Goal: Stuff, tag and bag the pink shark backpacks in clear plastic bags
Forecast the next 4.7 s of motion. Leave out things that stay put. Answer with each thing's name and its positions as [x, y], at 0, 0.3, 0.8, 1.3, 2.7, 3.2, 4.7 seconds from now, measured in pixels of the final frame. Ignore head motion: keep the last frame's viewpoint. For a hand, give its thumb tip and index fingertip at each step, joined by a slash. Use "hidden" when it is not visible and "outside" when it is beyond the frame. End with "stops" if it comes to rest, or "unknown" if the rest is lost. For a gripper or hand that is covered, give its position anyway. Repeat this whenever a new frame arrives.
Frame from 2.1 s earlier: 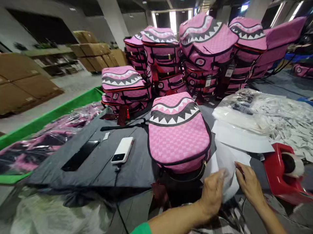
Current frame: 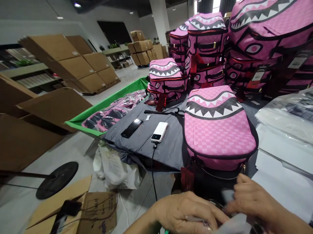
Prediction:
white tissue paper sheet: [232, 221] [224, 192] [220, 185] [227, 191] [236, 179] [229, 181] [226, 179]
left hand: outside [199, 167]/[198, 170] [218, 196]/[219, 194] [218, 181]/[216, 173] [218, 177]/[225, 175] [220, 180]/[222, 168] [213, 183]/[209, 176]
right hand: outside/[223, 212] [240, 188]/[242, 188] [241, 190]/[230, 179] [244, 191]/[243, 181] [273, 172]/[272, 169] [240, 181]/[240, 176] [240, 177]/[240, 176]

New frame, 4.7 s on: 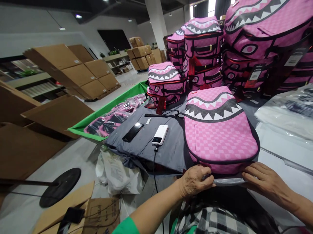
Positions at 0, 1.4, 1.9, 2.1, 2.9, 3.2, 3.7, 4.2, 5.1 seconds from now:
pink shark backpack: [220, 131] [223, 112] [218, 117] [218, 117] [214, 124] [214, 125] [212, 126] stops
white tissue paper sheet: [228, 181] [242, 119] [231, 140] [232, 150] [219, 168] [219, 167] [218, 166] [216, 170] [234, 168]
left hand: [215, 185]/[212, 178] [206, 112]/[206, 120] [201, 130]/[202, 139] [215, 150]/[205, 153] [207, 162]/[204, 156] [206, 162]/[202, 161] [210, 167]/[206, 160] [205, 169]/[205, 170] [230, 170]/[222, 177]
right hand: [242, 177]/[242, 176] [255, 132]/[269, 126] [247, 144]/[250, 142] [257, 141]/[254, 147] [231, 158]/[228, 155] [239, 158]/[233, 161] [227, 161]/[233, 164] [233, 162]/[233, 169] [239, 166]/[238, 172]

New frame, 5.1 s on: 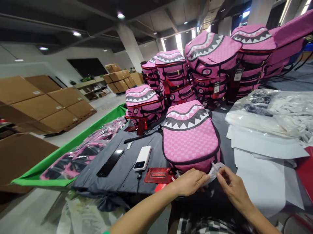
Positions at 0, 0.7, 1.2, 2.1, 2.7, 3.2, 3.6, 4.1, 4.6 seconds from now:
pink shark backpack: [190, 136] [191, 137] [191, 137] [191, 136] [194, 136] [196, 135] [192, 130] stops
white tissue paper sheet: [213, 173] [213, 174] [212, 172] [211, 177] [205, 176] [218, 173] [217, 154] [218, 157] [220, 157]
left hand: [210, 175]/[206, 186] [210, 183]/[207, 188] [212, 183]/[206, 188] [211, 185]/[207, 183] [208, 186]/[202, 175] [221, 171]/[216, 189] [214, 165]/[212, 169] [212, 168]/[211, 169] [216, 168]/[214, 173]
right hand: [216, 170]/[218, 176] [215, 164]/[216, 163] [219, 163]/[218, 166] [215, 177]/[210, 168] [210, 171]/[204, 169] [217, 169]/[213, 171] outside outside outside

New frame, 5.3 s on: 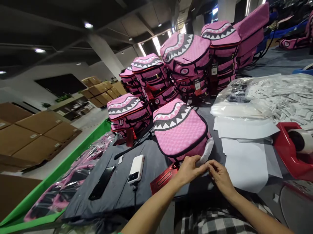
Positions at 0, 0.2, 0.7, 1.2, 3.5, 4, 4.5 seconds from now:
pink shark backpack: [180, 131] [180, 131] [181, 131] [181, 131] [191, 128] [180, 134] [166, 141]
white tissue paper sheet: [207, 151] [207, 151] [208, 150] [207, 151] [163, 183] stops
piece of clear tape: [208, 165] [205, 165] [204, 162] [203, 161] hidden hidden hidden
left hand: [209, 165]/[201, 169] [206, 160]/[203, 168] [206, 161]/[208, 161] [203, 162]/[204, 156] [174, 144]/[169, 141] unknown
right hand: [206, 164]/[205, 168] [205, 164]/[205, 168] [200, 160]/[201, 158] [211, 158]/[212, 165] [211, 118]/[211, 122] [159, 161]/[156, 155] [237, 172]/[242, 170]

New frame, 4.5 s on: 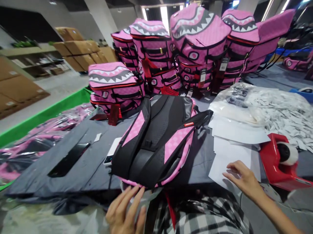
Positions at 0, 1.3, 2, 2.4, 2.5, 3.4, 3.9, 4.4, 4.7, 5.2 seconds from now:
white tissue paper sheet: [230, 166] [231, 200] [215, 195] [211, 193] [209, 192] [174, 171] [169, 175] [172, 171] [170, 169] [162, 175]
left hand: [149, 197]/[150, 185] [223, 195]/[221, 198] [177, 168]/[176, 167] [166, 178]/[169, 179] [158, 167]/[169, 179] [175, 189]/[164, 179] [172, 178]/[167, 169] [169, 172]/[171, 169] [168, 165]/[167, 165] unknown
right hand: [226, 173]/[229, 172] [233, 188]/[222, 179] unknown

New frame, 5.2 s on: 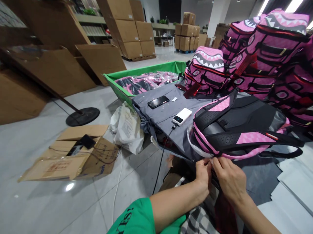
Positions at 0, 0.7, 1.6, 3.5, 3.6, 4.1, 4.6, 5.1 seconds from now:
pink shark backpack: [238, 127] [238, 127] [238, 127] [228, 128] [228, 127] [237, 129] stops
white tissue paper sheet: [211, 164] [212, 165] [216, 165] [218, 164] [217, 164] [220, 166] [220, 165] [220, 169]
piece of clear tape: hidden hidden hidden hidden outside [260, 201] [224, 164] [221, 166]
right hand: [219, 162]/[215, 161] [218, 170]/[215, 168] [218, 165]/[218, 168] outside outside [265, 199]/[257, 207] [230, 162]/[229, 168] [226, 165]/[221, 167]

